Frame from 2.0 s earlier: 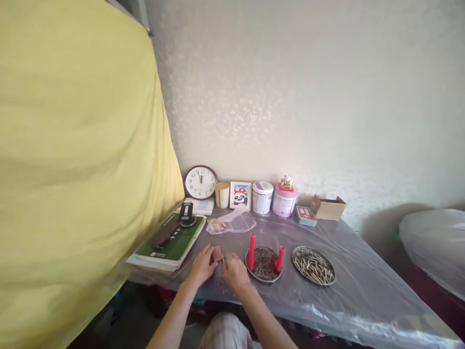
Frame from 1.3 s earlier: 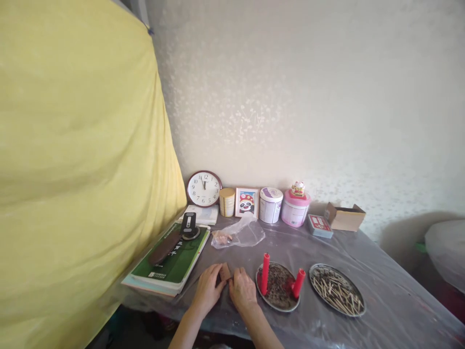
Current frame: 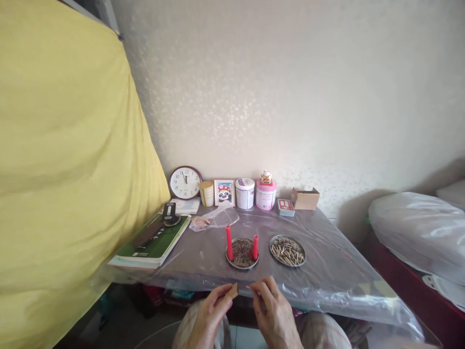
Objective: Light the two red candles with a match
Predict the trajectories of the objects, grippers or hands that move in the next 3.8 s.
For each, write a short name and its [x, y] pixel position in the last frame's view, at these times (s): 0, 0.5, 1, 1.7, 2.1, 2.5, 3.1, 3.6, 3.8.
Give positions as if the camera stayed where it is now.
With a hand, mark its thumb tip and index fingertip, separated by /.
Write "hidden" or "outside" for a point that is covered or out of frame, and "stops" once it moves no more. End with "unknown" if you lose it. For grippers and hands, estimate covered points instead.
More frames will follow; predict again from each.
small brown matchbox: [222, 292] [239, 295] [232, 292] [215, 290] [216, 290] [217, 287] hidden hidden hidden
round metal dish of matchsticks: [287, 251] [287, 251] [287, 251] [286, 252] [294, 247] [317, 243] stops
right hand: [258, 293]/[249, 296] [251, 297]/[247, 299] [273, 276]/[268, 277] [303, 255]/[305, 261] [308, 252]/[310, 260] [331, 250]/[333, 258] [258, 251]/[259, 256] [255, 252]/[256, 257] [259, 253]/[260, 257]

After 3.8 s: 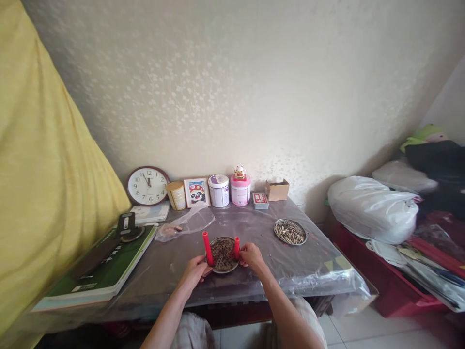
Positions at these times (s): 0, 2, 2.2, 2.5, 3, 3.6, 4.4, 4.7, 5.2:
small brown matchbox: hidden hidden hidden hidden [338, 337] [350, 324] [332, 308] [338, 308] [331, 311]
wooden matchstick: hidden hidden hidden hidden hidden hidden [353, 304] [331, 285] [340, 294]
round metal dish with two red candles: [223, 255] [275, 256] stops
right hand: [236, 251]/[238, 255] [302, 233]/[307, 240] [307, 229]/[311, 234] unknown

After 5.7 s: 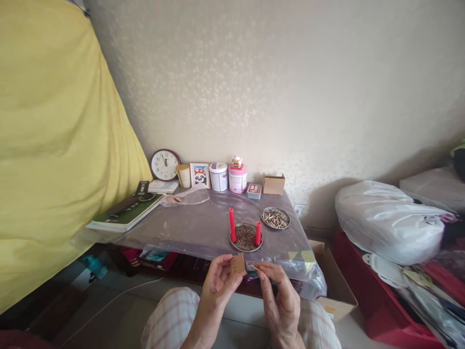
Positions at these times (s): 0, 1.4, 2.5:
small brown matchbox: [238, 265] [230, 265] [206, 286]
wooden matchstick: [254, 268] [263, 250] [265, 235]
left hand: [239, 273]/[234, 259] [231, 268]/[230, 263] [196, 287]/[205, 281]
right hand: [261, 273]/[258, 273] [271, 254]/[268, 255] [272, 237]/[273, 239]

